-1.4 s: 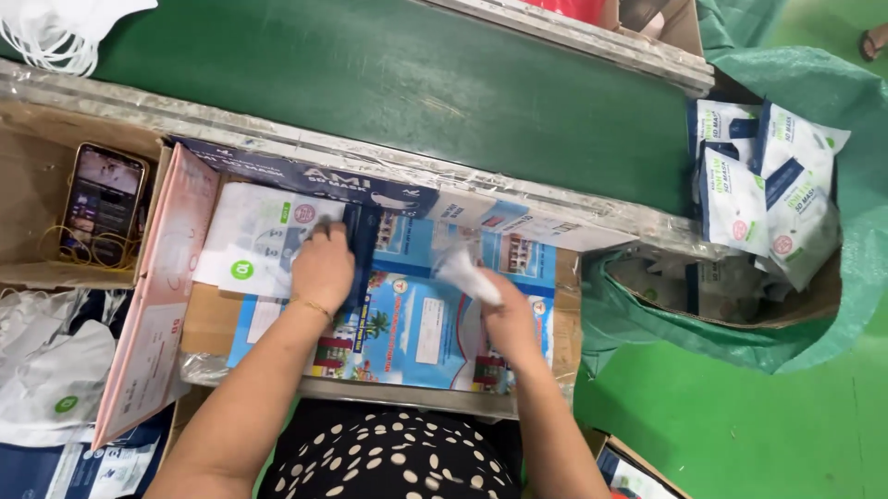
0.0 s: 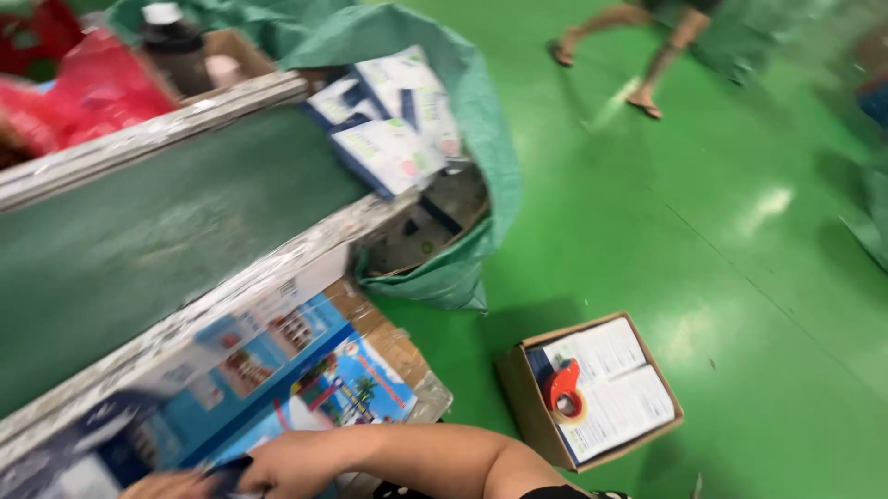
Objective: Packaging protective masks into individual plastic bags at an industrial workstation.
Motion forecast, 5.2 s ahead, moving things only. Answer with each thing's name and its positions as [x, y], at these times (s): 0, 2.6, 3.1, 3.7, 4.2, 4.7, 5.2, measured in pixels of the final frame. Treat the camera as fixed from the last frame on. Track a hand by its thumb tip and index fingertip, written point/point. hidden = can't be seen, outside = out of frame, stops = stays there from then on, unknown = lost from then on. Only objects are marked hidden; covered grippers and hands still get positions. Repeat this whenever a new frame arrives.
pile of filled mask bags: [388, 125] [446, 155] [463, 180] stops
stack of white masks: outside outside outside outside outside [207, 423] [254, 445]
right hand: [270, 497]/[262, 489] [395, 177]/[403, 147] [428, 257]/[420, 239] [391, 332]/[394, 320] [307, 433]/[301, 425] [226, 451]/[219, 411] [248, 488]/[229, 430]

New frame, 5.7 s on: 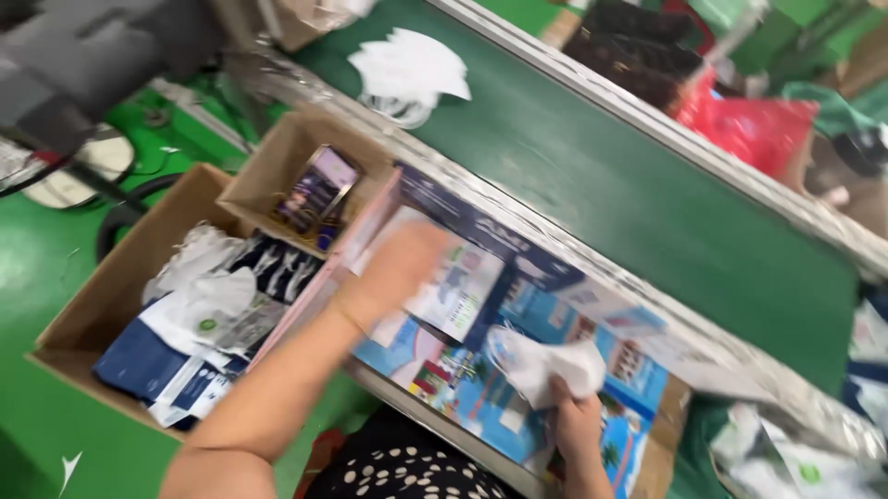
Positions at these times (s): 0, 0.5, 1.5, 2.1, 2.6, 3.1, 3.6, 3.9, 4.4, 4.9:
stack of white masks: [551, 366] [560, 370] [522, 375] [503, 377] [499, 379] [526, 395] [521, 366] [489, 365] [530, 363] [503, 384]
white and navy mask bag: [437, 277] [437, 277] [437, 277] [437, 277] [437, 277] [425, 267] [443, 284] [474, 308] [485, 329] [485, 380]
left hand: [435, 257]/[445, 245] [308, 203]/[347, 189] [501, 380]/[533, 339] [491, 375]/[528, 331] [483, 384]/[530, 334] [477, 333]/[499, 308] [481, 326]/[481, 315] [495, 346]/[490, 340] [516, 347]/[509, 343] [523, 346]/[517, 344]
right hand: [556, 379]/[552, 377] [565, 380]/[562, 372] [516, 392]/[537, 358] [507, 390]/[521, 361] [486, 391]/[539, 348] [549, 418]/[540, 389] [540, 388]/[542, 378] [504, 372]/[512, 359] [517, 382]/[514, 368] [507, 405]/[502, 388]

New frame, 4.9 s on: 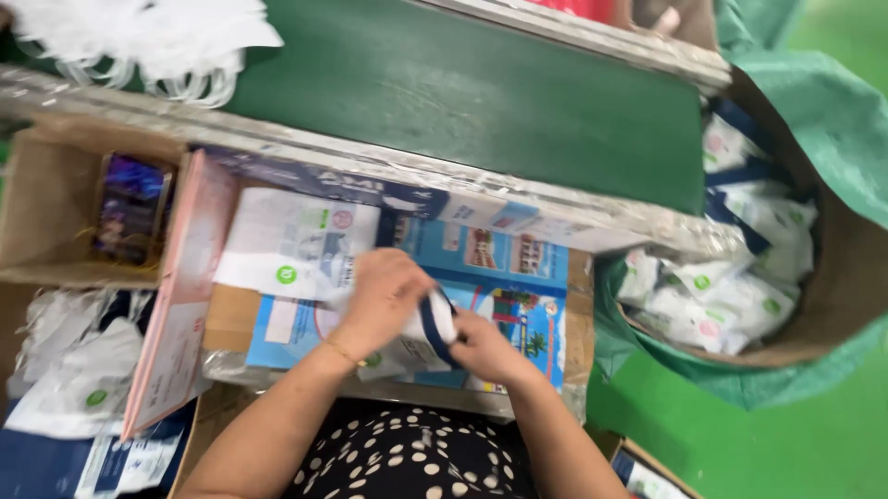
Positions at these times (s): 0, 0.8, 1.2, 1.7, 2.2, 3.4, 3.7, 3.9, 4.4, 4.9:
stack of white masks: [201, 35] [201, 35] [291, 40] [438, 204] [452, 295] [454, 320] [484, 313] [625, 362] [417, 311] [462, 300]
white and navy mask bag: [405, 337] [419, 334] [640, 198] [736, 168] stops
white and navy mask bag: [298, 245] [298, 245] [298, 245] [298, 245] [298, 245] [298, 245] [334, 247] [335, 263] [384, 259] [396, 279]
left hand: [432, 285]/[426, 286] [429, 309]/[421, 302] [353, 125]/[335, 57] [407, 230]/[422, 207] [429, 325]/[440, 265] [430, 320]/[455, 274] [407, 295]/[417, 268] [386, 286]/[383, 262] [418, 287]/[406, 284] [435, 298]/[426, 299]
right hand: [445, 340]/[435, 326] [447, 315]/[442, 307] [582, 273]/[570, 260] [521, 269]/[531, 215] [449, 315]/[466, 282] [440, 329]/[443, 304] [500, 331]/[485, 303] [515, 305]/[515, 308] [430, 325]/[432, 307] [444, 316]/[440, 308]

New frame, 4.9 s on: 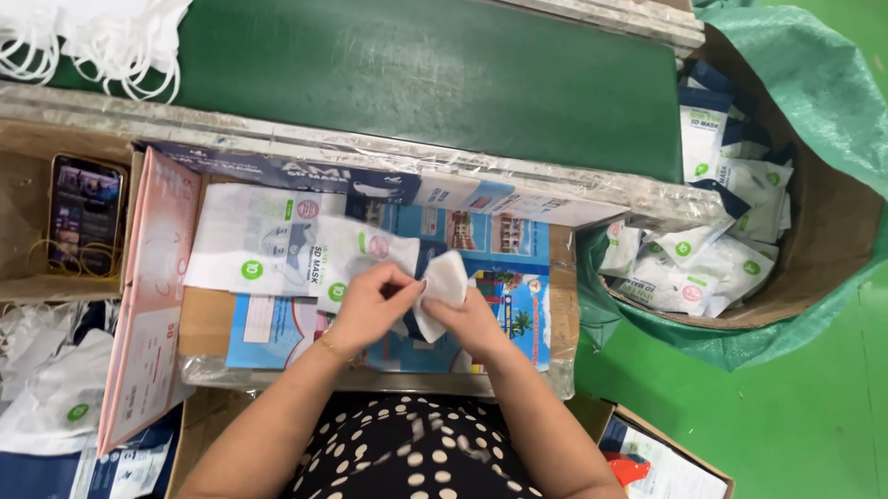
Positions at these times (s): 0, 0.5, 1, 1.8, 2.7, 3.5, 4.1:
stack of white masks: [125, 30] [125, 30] [125, 30] [175, 25] [430, 289] [432, 302] [488, 276]
white and navy mask bag: [369, 270] [391, 327] [404, 323] [739, 186] hidden hidden hidden
white and navy mask bag: [261, 238] [261, 238] [261, 238] [261, 238] [261, 238] [261, 238] [316, 256]
left hand: [416, 288]/[407, 290] [407, 271]/[407, 273] [416, 286]/[413, 277] [249, 94]/[187, 12] [416, 321]/[420, 245] [416, 308]/[436, 265] [368, 283]/[369, 262]
right hand: [427, 306]/[422, 297] [430, 335]/[414, 312] [436, 315]/[438, 290] [562, 269]/[548, 252] [424, 316]/[448, 263] [421, 328]/[425, 293] [498, 279]/[488, 279]

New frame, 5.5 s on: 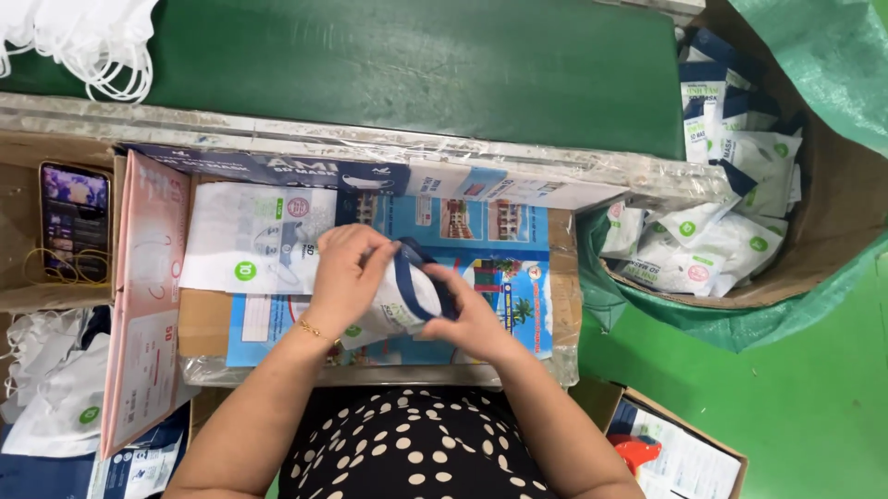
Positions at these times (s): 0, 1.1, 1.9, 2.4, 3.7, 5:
stack of white masks: [94, 30] [119, 0] [412, 230] [429, 272] [465, 256] [423, 280]
white and navy mask bag: [388, 302] [721, 168] [726, 149] stops
white and navy mask bag: [261, 237] [261, 237] [261, 237] [261, 237] [296, 247] [382, 316]
left hand: [396, 252]/[392, 254] [223, 85]/outside [377, 256]/[386, 226] [409, 290]/[422, 234] [356, 262]/[353, 242] [400, 255]/[396, 256]
right hand: [419, 321]/[420, 286] [602, 248]/[600, 241] [451, 250]/[444, 212] [426, 292]/[427, 258] [466, 269]/[468, 254] [429, 308]/[418, 291]

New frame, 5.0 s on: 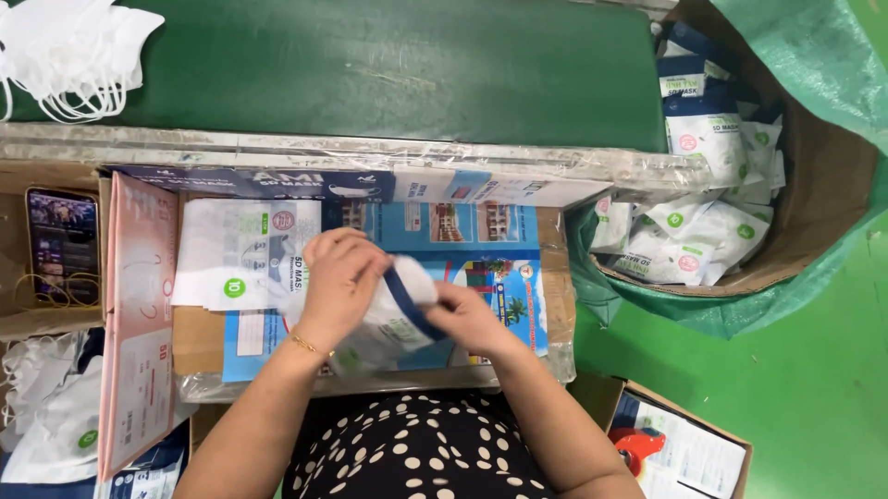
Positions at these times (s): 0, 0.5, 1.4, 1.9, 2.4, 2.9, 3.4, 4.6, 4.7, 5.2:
stack of white masks: [86, 49] [86, 49] [104, 10] [390, 231] [416, 282] [455, 344] [414, 282] hidden hidden hidden
white and navy mask bag: [372, 319] [389, 325] [735, 113] [735, 113] [735, 113] [735, 113] [735, 113] hidden hidden hidden
white and navy mask bag: [250, 252] [250, 252] [250, 252] [250, 252] [250, 252] [247, 246] [277, 258] [310, 358] [320, 361] [284, 385]
left hand: [392, 260]/[388, 262] [401, 287]/[393, 282] [136, 64]/[106, 40] [373, 273]/[384, 249] [405, 306]/[407, 246] [343, 268]/[343, 236] [346, 264]/[340, 258] [393, 268]/[385, 265] [415, 288]/[410, 280] [400, 298]/[384, 298]
right hand: [423, 313]/[412, 296] [422, 299]/[422, 274] [536, 264]/[527, 257] [434, 255]/[424, 216] [409, 309]/[415, 266] [463, 311]/[451, 301] [446, 299]/[433, 283] [433, 308]/[419, 298] [436, 314]/[425, 301] [418, 293]/[417, 291]

